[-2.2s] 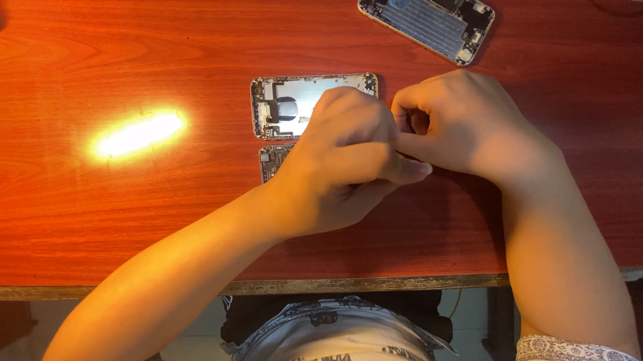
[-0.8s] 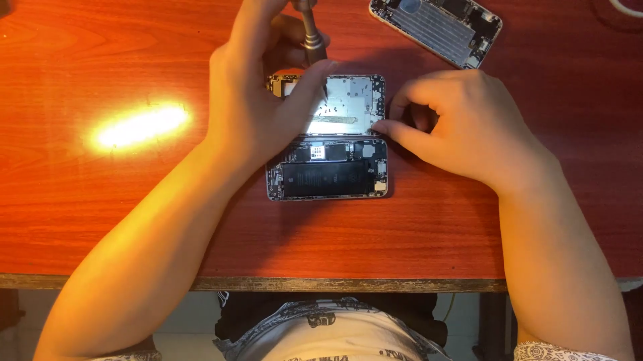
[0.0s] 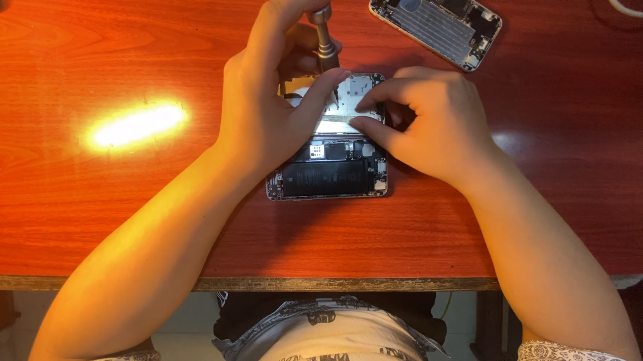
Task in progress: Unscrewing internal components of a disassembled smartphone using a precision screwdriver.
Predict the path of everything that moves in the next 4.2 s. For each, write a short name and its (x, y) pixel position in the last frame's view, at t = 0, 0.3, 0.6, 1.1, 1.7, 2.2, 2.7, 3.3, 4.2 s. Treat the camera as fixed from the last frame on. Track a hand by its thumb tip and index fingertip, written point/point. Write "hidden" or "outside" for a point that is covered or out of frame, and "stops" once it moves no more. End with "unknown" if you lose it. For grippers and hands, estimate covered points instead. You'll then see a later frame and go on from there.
silver precision screwdriver: (327, 51) (327, 53) (325, 53) (332, 59) (334, 59) (349, 74) (353, 85) (391, 137) hidden
left hand: (339, 73)/(325, 14) (347, 74)/(318, 9) (344, 73)/(315, 13) (352, 81)/(325, 6) (354, 80)/(327, 7) (356, 88)/(355, 32) (368, 108)/(350, 40) (400, 163)/(407, 103) (399, 158)/(415, 184)
right hand: (353, 122)/(362, 111) (335, 119)/(348, 105) (335, 115)/(349, 106) (339, 111)/(345, 109) (344, 111)/(352, 106) (350, 110)/(368, 122) (394, 106)/(421, 119) (409, 140)/(419, 140) (393, 145)/(419, 138)

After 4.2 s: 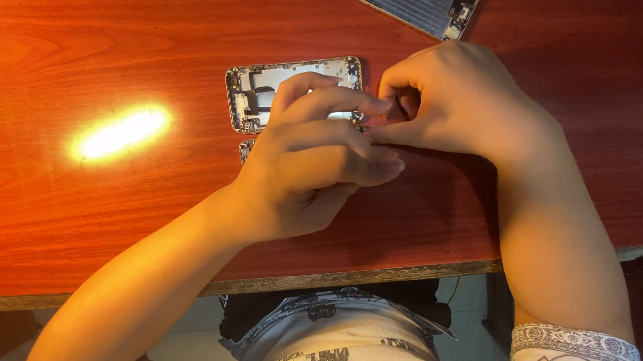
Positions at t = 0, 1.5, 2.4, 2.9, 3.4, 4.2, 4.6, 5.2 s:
silver precision screwdriver: hidden (264, 26) (310, 66) (312, 75) (353, 128) (365, 138) hidden hidden
left hand: (373, 147)/(389, 174) (282, 44)/(253, 17) (325, 86)/(301, 16) (333, 92)/(304, 24) (361, 149)/(365, 93) (370, 159)/(385, 109) (388, 173)/(389, 192) (392, 176)/(390, 192)
right hand: (375, 131)/(401, 121) (363, 112)/(394, 112) (323, 110)/(334, 111) (345, 123)/(344, 94) (376, 130)/(402, 127) (386, 131)/(417, 125) (372, 134)/(397, 132) (394, 131)/(397, 133)

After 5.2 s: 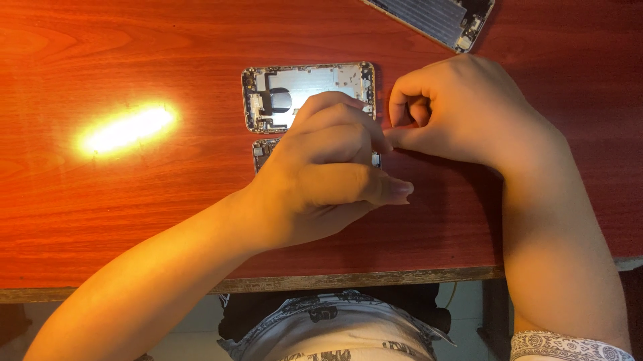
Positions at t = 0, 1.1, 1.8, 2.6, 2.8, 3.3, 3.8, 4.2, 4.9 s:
silver precision screwdriver: hidden hidden (296, 43) (304, 49) (313, 59) (312, 57) (317, 63) (322, 67) (345, 106)
left hand: (405, 179)/(404, 194) (396, 176)/(410, 197) (317, 67)/outside (318, 73)/outside (330, 80)/(314, 3) (326, 81)/(305, 2) (329, 81)/(309, 7) (334, 84)/(315, 15) (368, 129)/(348, 61)
right hand: (403, 136)/(406, 137) (405, 135)/(409, 135) (375, 137)/(408, 131) (357, 121)/(375, 106) (342, 123)/(345, 102) (332, 110)/(338, 114) (333, 108)/(337, 109) (332, 106)/(334, 106) (371, 129)/(404, 130)

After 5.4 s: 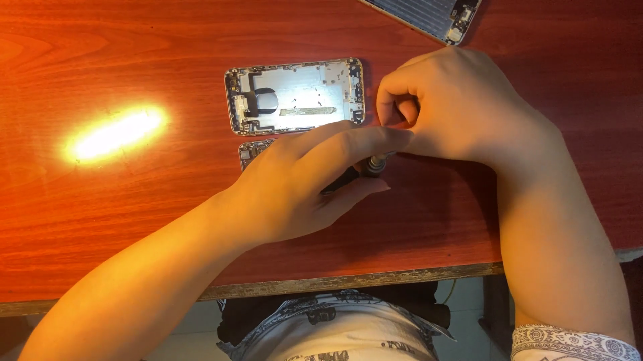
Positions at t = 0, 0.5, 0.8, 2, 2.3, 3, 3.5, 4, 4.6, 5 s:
silver precision screwdriver: (375, 164) (376, 167) (377, 168) hidden hidden (274, 38) (277, 48) (311, 66) (271, 40) (283, 47)
left hand: (382, 180)/(398, 140) (380, 179)/(400, 140) (380, 179)/(402, 141) (408, 209)/(397, 226) (389, 195)/(398, 219) (284, 61)/outside (284, 70)/outside (312, 85)/(310, 23) (291, 57)/(247, 0) (296, 63)/(264, 0)
right hand: (379, 139)/(402, 133) (383, 142)/(400, 134) (373, 142)/(400, 134) (397, 139)/(400, 131) (385, 137)/(399, 133) (360, 118)/(380, 106) (355, 112)/(366, 102) (348, 115)/(352, 99) (318, 101)/(322, 97) (349, 79)/(353, 73)

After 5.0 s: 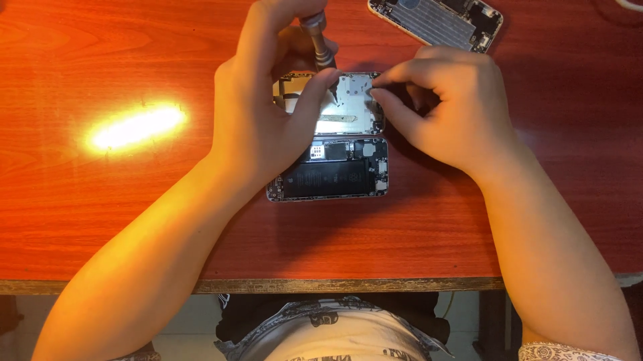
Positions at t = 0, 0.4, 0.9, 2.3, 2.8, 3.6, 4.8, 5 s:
silver precision screwdriver: (323, 57) (330, 64) (346, 82) (368, 122) (374, 132) (366, 117) (366, 121) (370, 125)
left hand: (331, 73)/(316, 16) (338, 79)/(326, 21) (350, 93)/(340, 42) (378, 137)/(383, 93) (381, 143)/(397, 108) (370, 128)/(368, 82) (372, 134)/(380, 92) (382, 143)/(383, 98)
right hand: (373, 91)/(377, 86) (355, 114)/(359, 105) (352, 112)/(354, 112) (377, 142)/(411, 138) (381, 139)/(427, 135) (358, 150)/(402, 154) (374, 147)/(382, 132) (384, 143)/(405, 143)

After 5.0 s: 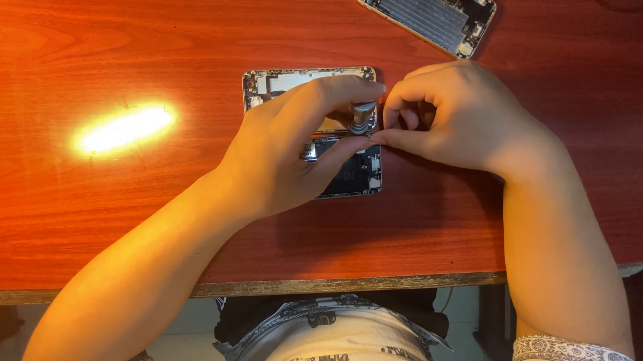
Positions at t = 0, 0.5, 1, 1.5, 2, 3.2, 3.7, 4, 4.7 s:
silver precision screwdriver: (360, 122) (361, 124) hidden hidden hidden (296, 37) (298, 50) (307, 59) (330, 78)
left hand: (373, 140)/(372, 94) (368, 142)/(374, 97) (379, 149)/(373, 167) (367, 141)/(354, 165) (372, 157)/(376, 180) (309, 66)/outside (311, 76)/(295, 1) (319, 87)/(304, 4) (344, 103)/(326, 26)
right hand: (376, 139)/(397, 139) (374, 144)/(398, 141) (389, 143)/(397, 142) (382, 140)/(394, 141) (391, 138)/(424, 136) (374, 121)/(374, 113) (369, 118)/(375, 108) (348, 129)/(354, 118) (341, 120)/(347, 117)

